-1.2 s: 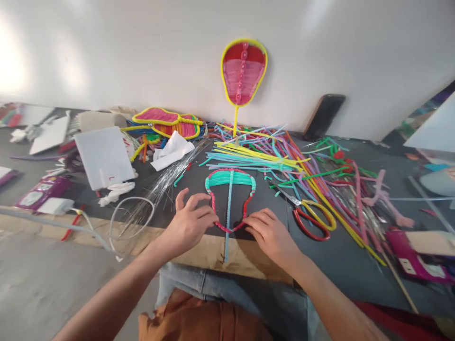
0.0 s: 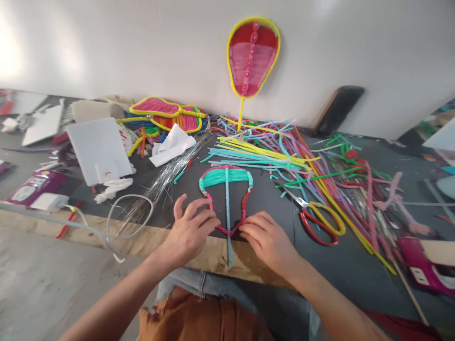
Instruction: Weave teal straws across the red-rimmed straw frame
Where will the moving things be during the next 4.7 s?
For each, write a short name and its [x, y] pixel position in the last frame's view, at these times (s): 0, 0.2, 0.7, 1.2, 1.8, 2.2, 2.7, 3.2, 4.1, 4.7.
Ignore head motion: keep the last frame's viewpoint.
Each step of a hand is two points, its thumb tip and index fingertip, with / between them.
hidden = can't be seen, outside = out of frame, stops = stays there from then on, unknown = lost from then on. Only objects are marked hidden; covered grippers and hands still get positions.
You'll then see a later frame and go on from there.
red-rimmed straw frame with teal weave and blue stem: [227, 199] [228, 198] [228, 198] [227, 196] [243, 206] [243, 207] [243, 205] [242, 201] [240, 203] [238, 202]
left hand: [210, 224]/[221, 225] [219, 228]/[224, 231] [221, 227]/[225, 230] [222, 223]/[224, 231] [227, 227]/[237, 232] [220, 226]/[228, 229] [222, 224]/[231, 224] [227, 224]/[225, 231] [229, 231]/[232, 236] [235, 230]/[239, 240]
right hand: [243, 229]/[238, 229] [232, 232]/[232, 234] [231, 233]/[230, 230] [232, 230]/[229, 231] [284, 249]/[272, 240] [254, 265]/[244, 260] [245, 253]/[238, 245] [235, 240]/[237, 226] [239, 268]/[232, 259] [241, 269]/[232, 258]

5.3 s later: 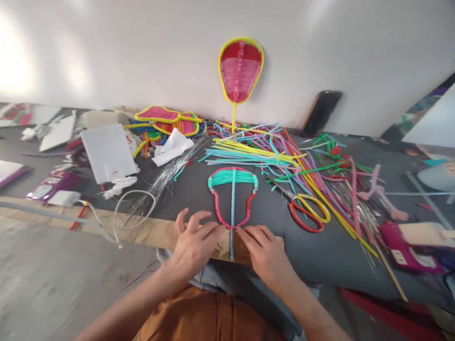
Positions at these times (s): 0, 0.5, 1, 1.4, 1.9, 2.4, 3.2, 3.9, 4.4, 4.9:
red-rimmed straw frame with teal weave and blue stem: [233, 198] [233, 197] [231, 197] [231, 197] [231, 197] [231, 197] [230, 199] [231, 198] [242, 212] [241, 215]
teal fuzzy straw: hidden hidden hidden hidden hidden hidden [261, 135] [287, 93] [305, 192] [269, 200]
left hand: [210, 233]/[224, 227] [233, 264]/[232, 251] [209, 248]/[222, 242] [217, 177]/[219, 155] [207, 163]/[208, 145] [203, 159]/[204, 154] [212, 164]/[215, 160] [217, 167]/[222, 167] [225, 178]/[232, 178] [231, 201]/[232, 194]
right hand: [252, 242]/[237, 229] [244, 241]/[230, 228] [274, 228]/[266, 219] [293, 188]/[282, 181] [257, 146]/[252, 146] [233, 150]/[232, 151] [253, 126]/[253, 124] [290, 87]/[285, 85] [276, 192]/[273, 198] [258, 200]/[254, 202]

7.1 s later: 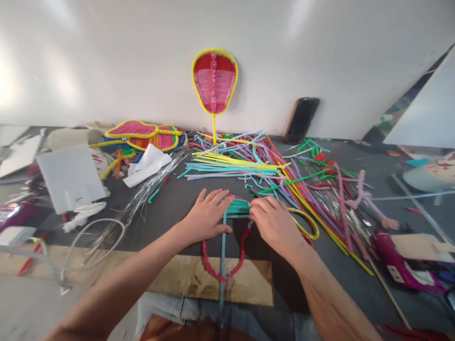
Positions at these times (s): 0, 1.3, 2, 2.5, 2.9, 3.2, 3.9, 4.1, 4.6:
red-rimmed straw frame with teal weave and blue stem: [224, 237] [225, 237] [236, 245] [234, 241] [230, 247] [210, 241] [163, 228] [216, 247] [216, 249]
teal fuzzy straw: [250, 216] [282, 174] [275, 180] [268, 184] [272, 182] [283, 177] [279, 180] [281, 182] [268, 230]
left hand: [230, 229]/[235, 199] [215, 197]/[214, 193] [233, 237]/[238, 211] [228, 205]/[239, 194] [235, 202]/[237, 205] [198, 187]/[197, 189] [205, 184]/[208, 179] [220, 197]/[223, 201] [200, 205]/[204, 203]
right hand: [254, 214]/[254, 216] [294, 190]/[291, 187] [286, 190]/[283, 187] [276, 194]/[272, 193] [282, 192]/[278, 191] [288, 190]/[286, 188] [283, 192]/[283, 191] [283, 192]/[282, 191] [279, 225]/[277, 229]

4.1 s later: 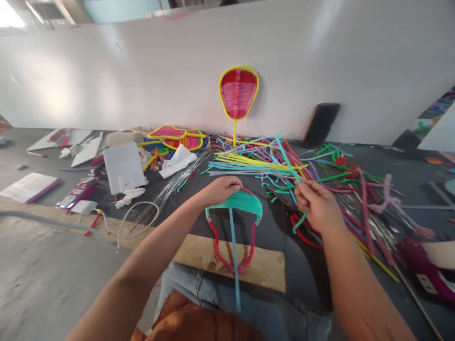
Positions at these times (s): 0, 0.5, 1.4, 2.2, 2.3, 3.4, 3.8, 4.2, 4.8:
red-rimmed straw frame with teal weave and blue stem: [233, 230] [233, 233] [233, 227] [232, 215] [232, 219] [230, 226] stops
teal fuzzy straw: [296, 176] [282, 220] [254, 215] [260, 205] [260, 208] [243, 216] [241, 215] [243, 215] [244, 207]
left hand: [238, 187]/[241, 192] [221, 194]/[224, 193] [218, 208]/[218, 213] [213, 190]/[214, 194] [213, 191]/[214, 195] [223, 210]/[228, 207] [220, 202]/[224, 202] [222, 201]/[225, 201] [220, 198]/[225, 199]
right hand: [298, 185]/[297, 186] [293, 216]/[291, 220] [261, 216]/[260, 221] [284, 209]/[285, 213] [284, 209]/[283, 214] [248, 217]/[248, 222] [247, 224]/[249, 219] [252, 217]/[251, 222] [263, 206]/[254, 205]

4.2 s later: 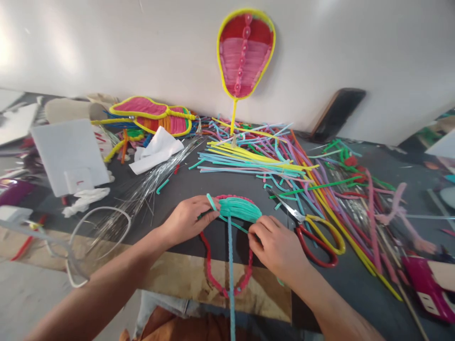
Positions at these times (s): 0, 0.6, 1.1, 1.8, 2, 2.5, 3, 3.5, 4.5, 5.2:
teal fuzzy straw: [243, 230] [246, 222] [244, 220] [236, 214] [235, 214] [236, 212] [233, 218] [234, 215] [235, 215] [232, 210]
left hand: [217, 213]/[221, 211] [215, 208]/[220, 208] [221, 219]/[224, 217] [221, 219]/[223, 218] [223, 218]/[224, 217] [224, 214]/[225, 216] [224, 220]/[230, 220] [223, 233]/[228, 230] [221, 214]/[225, 219] [226, 215]/[228, 215]
right hand: [254, 231]/[252, 237] [274, 226]/[259, 220] [256, 221]/[248, 215] [240, 214]/[236, 215] [239, 215]/[237, 217] [239, 212]/[240, 219] [239, 213]/[240, 218] [240, 214]/[242, 221] [236, 216]/[235, 218] [233, 216]/[233, 219]

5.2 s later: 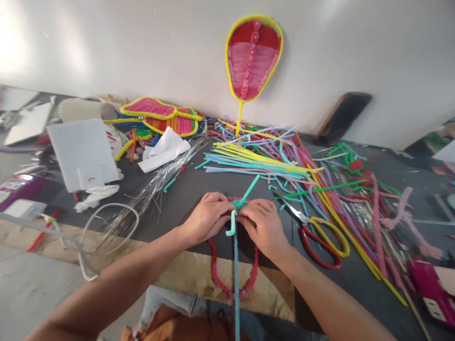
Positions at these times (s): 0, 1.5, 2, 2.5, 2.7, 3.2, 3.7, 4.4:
left hand: [232, 214]/[233, 214] [224, 211]/[227, 214] [225, 212]/[227, 214] [225, 210]/[222, 213] [222, 210]/[220, 213] [220, 209]/[219, 213] [220, 250]/[237, 249] [220, 216]/[230, 217]
right hand: [238, 215]/[239, 218] [249, 220]/[248, 224] [247, 224]/[235, 220] [242, 218]/[234, 216] [243, 219]/[234, 219] [240, 223]/[231, 220] [241, 223]/[233, 221] [253, 227]/[243, 221]

